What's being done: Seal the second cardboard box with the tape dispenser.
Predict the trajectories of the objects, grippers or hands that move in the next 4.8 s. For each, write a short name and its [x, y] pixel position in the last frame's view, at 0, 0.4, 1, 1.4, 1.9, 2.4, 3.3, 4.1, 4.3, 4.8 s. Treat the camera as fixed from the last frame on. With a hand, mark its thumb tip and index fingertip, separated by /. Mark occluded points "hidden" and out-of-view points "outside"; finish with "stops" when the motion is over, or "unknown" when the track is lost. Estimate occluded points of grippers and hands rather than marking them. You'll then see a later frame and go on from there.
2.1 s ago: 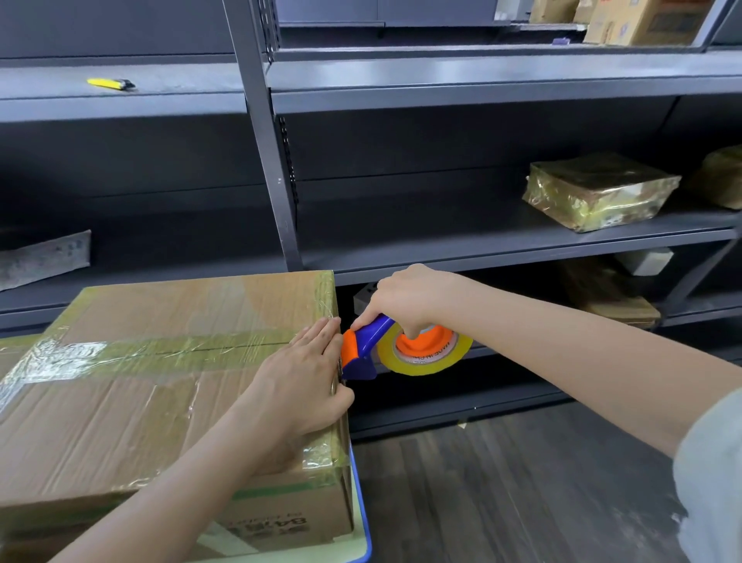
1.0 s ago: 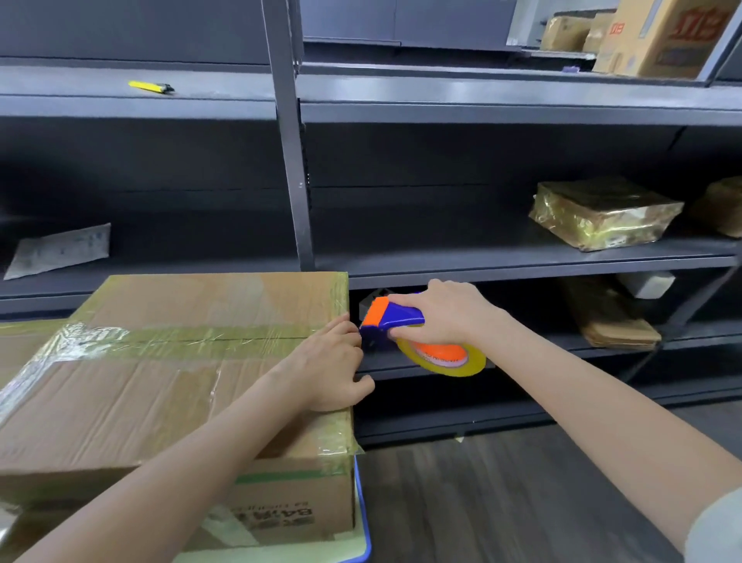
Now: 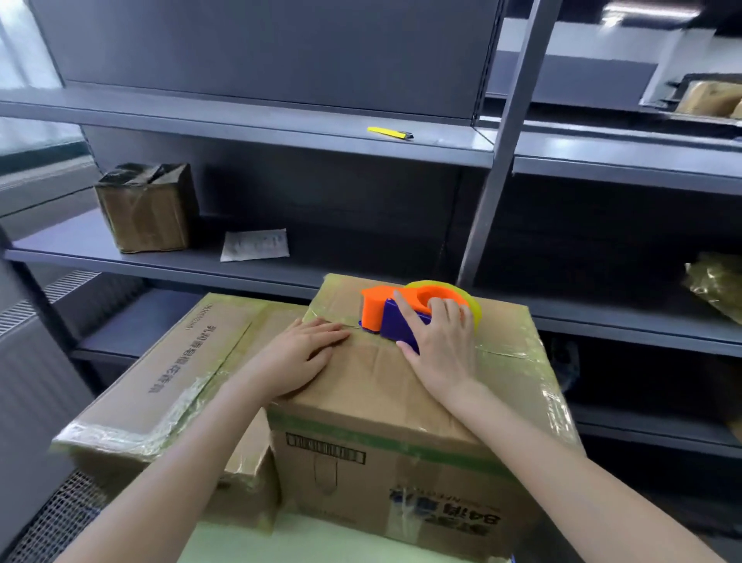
orange and blue tape dispenser: [417, 313] [427, 322] [427, 322] [427, 322] [427, 322] [427, 322] [419, 317] [453, 330] [440, 332] [447, 388]
large cardboard box with green stripe: [417, 406] [408, 399] [429, 406] [442, 426] [446, 428] [426, 412] [441, 415] stops
left hand: [332, 343]/[354, 326] [326, 341]/[350, 324] [335, 364]/[354, 339] [397, 413]/[391, 375] [366, 348]/[377, 326] [400, 383]/[371, 350] [416, 346]/[425, 348] [395, 281]/[392, 312] [384, 288]/[379, 314] [364, 355]/[367, 378]
right hand: [404, 354]/[405, 298] [424, 371]/[476, 319] [464, 386]/[466, 358] [503, 374]/[488, 347] [468, 385]/[479, 365] [481, 346]/[464, 333] [450, 343]/[426, 291] [423, 280]/[427, 284] [432, 355]/[401, 274] [442, 381]/[377, 320]

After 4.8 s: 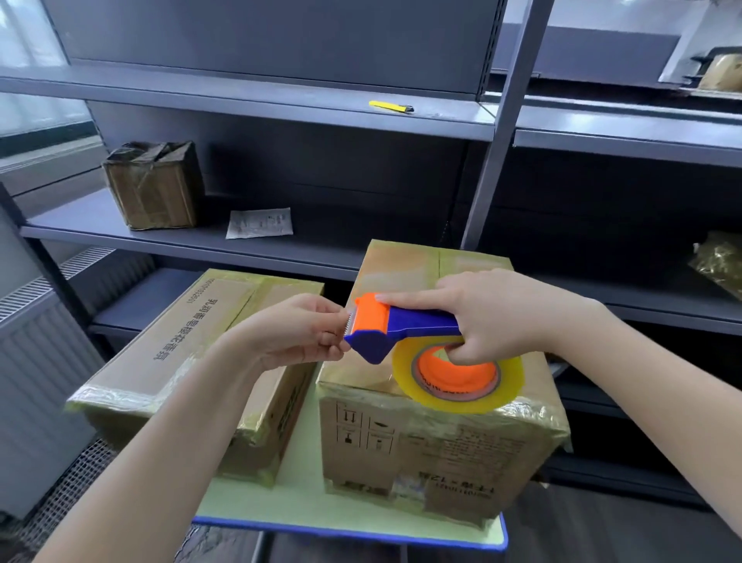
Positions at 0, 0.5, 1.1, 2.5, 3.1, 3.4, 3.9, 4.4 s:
orange and blue tape dispenser: [436, 348] [441, 385] [494, 395] [497, 395] [458, 374] [521, 382] [548, 392] [535, 390]
left hand: [358, 317]/[360, 337] [337, 347]/[332, 358] [316, 364]/[307, 382] [385, 421]/[373, 372] [350, 381]/[347, 352] [348, 384]/[343, 349] [437, 419]/[417, 369] [435, 402]/[417, 366]
right hand: [431, 340]/[369, 280] [441, 376]/[362, 313] [469, 372]/[392, 336] [468, 376]/[394, 350] [436, 354]/[374, 324] [501, 365]/[423, 328] [517, 371]/[443, 346] [509, 376]/[432, 340]

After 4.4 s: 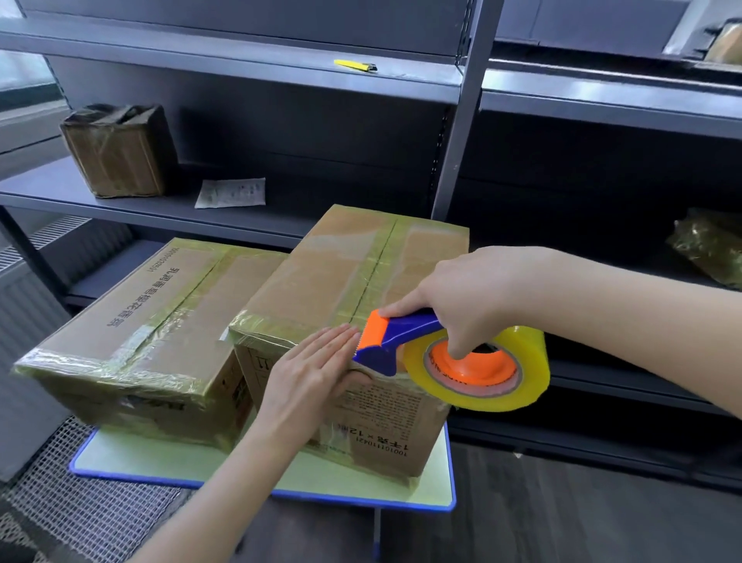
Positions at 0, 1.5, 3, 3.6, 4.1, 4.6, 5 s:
orange and blue tape dispenser: [457, 354] [595, 413] [566, 434] [586, 461] [552, 454] [525, 313] [424, 273]
left hand: [370, 368]/[358, 333] [432, 383]/[427, 354] [434, 390]/[427, 359] [458, 381]/[425, 364] [463, 378]/[446, 350] [466, 381]/[452, 363] [353, 363]/[353, 347]
right hand: [435, 340]/[364, 305] [593, 403]/[500, 349] [585, 425]/[507, 361] [573, 438]/[503, 407] [556, 432]/[494, 389] [523, 295]/[512, 246] [411, 301]/[407, 244]

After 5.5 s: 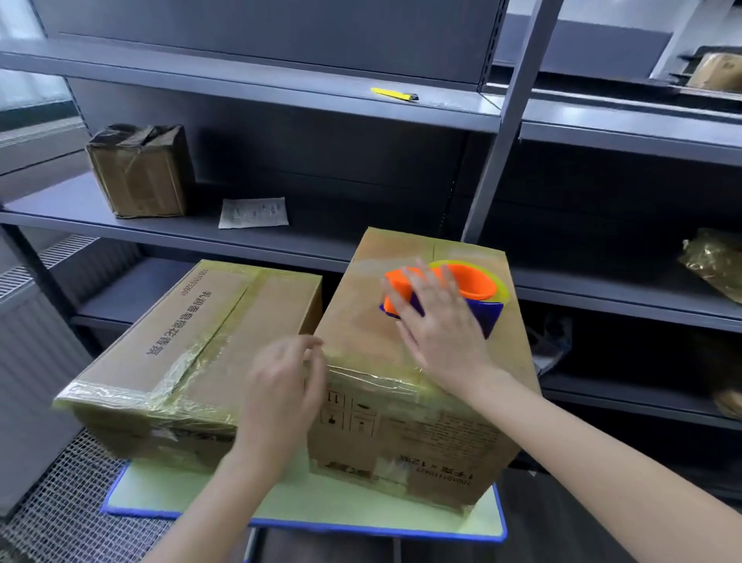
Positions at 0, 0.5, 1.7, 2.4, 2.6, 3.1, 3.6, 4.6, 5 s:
left hand: [320, 350]/[324, 353] [312, 364]/[304, 383] [305, 376]/[295, 386] [317, 364]/[306, 368] [374, 375]/[365, 357] [426, 395]/[420, 363] [485, 405]/[485, 379] [545, 436]/[538, 393] [521, 413]/[537, 394]
right hand: [399, 314]/[388, 281] [311, 350]/[301, 325] [311, 371]/[295, 327] [328, 375]/[315, 323] [385, 386]/[372, 333] [438, 409]/[429, 340] [487, 397]/[472, 353] [529, 424]/[511, 356] [529, 421]/[513, 359]

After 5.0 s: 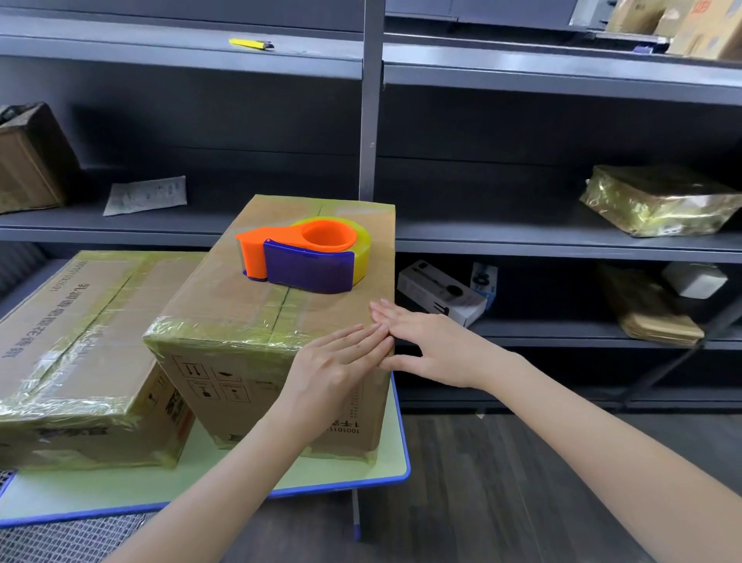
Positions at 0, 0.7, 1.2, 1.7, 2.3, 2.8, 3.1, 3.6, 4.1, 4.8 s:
large cardboard box with green stripe: [284, 327] [284, 327] [294, 330] [304, 340] [299, 338] [308, 346] [309, 352] [315, 353] [308, 341] [297, 349]
left hand: [369, 356]/[388, 335] [224, 313]/[230, 298] [216, 306]/[218, 273] [322, 371]/[314, 331] [232, 292]/[255, 256] [298, 363]/[269, 318] [253, 364]/[272, 299] [230, 326]/[247, 283] [288, 341]/[267, 306] [218, 378]/[231, 300]
right hand: [377, 362]/[368, 306] [284, 340]/[291, 307] [278, 331]/[281, 324] [365, 307]/[358, 300] [243, 378]/[309, 301] [388, 373]/[376, 290] [355, 366]/[377, 282] [281, 392]/[316, 285] [362, 375]/[328, 281] [199, 415]/[291, 302]

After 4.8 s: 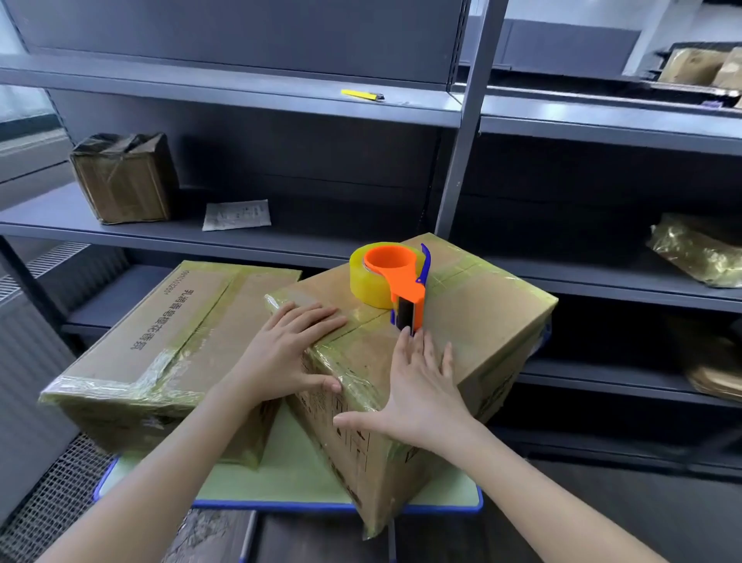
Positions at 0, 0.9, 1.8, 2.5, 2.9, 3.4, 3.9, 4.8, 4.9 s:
orange and blue tape dispenser: [391, 282] [391, 282] [373, 243] [429, 277] [427, 278] [416, 301] [446, 341] [443, 349] [444, 348]
large cardboard box with green stripe: [403, 366] [378, 357] stops
left hand: [347, 384]/[349, 315] [397, 381]/[366, 347] [368, 241]/[368, 245] [362, 237]/[374, 264] [362, 266]/[366, 270] [332, 281]/[331, 291] [242, 353]/[239, 363] [267, 367]/[258, 389] [269, 366]/[259, 385]
right hand: [336, 416]/[406, 322] [434, 383]/[433, 303] [403, 300]/[409, 223] [425, 273]/[391, 209] [417, 273]/[379, 213] [400, 288]/[347, 236] [422, 319]/[348, 299] [410, 323]/[336, 315] [410, 322]/[336, 315]

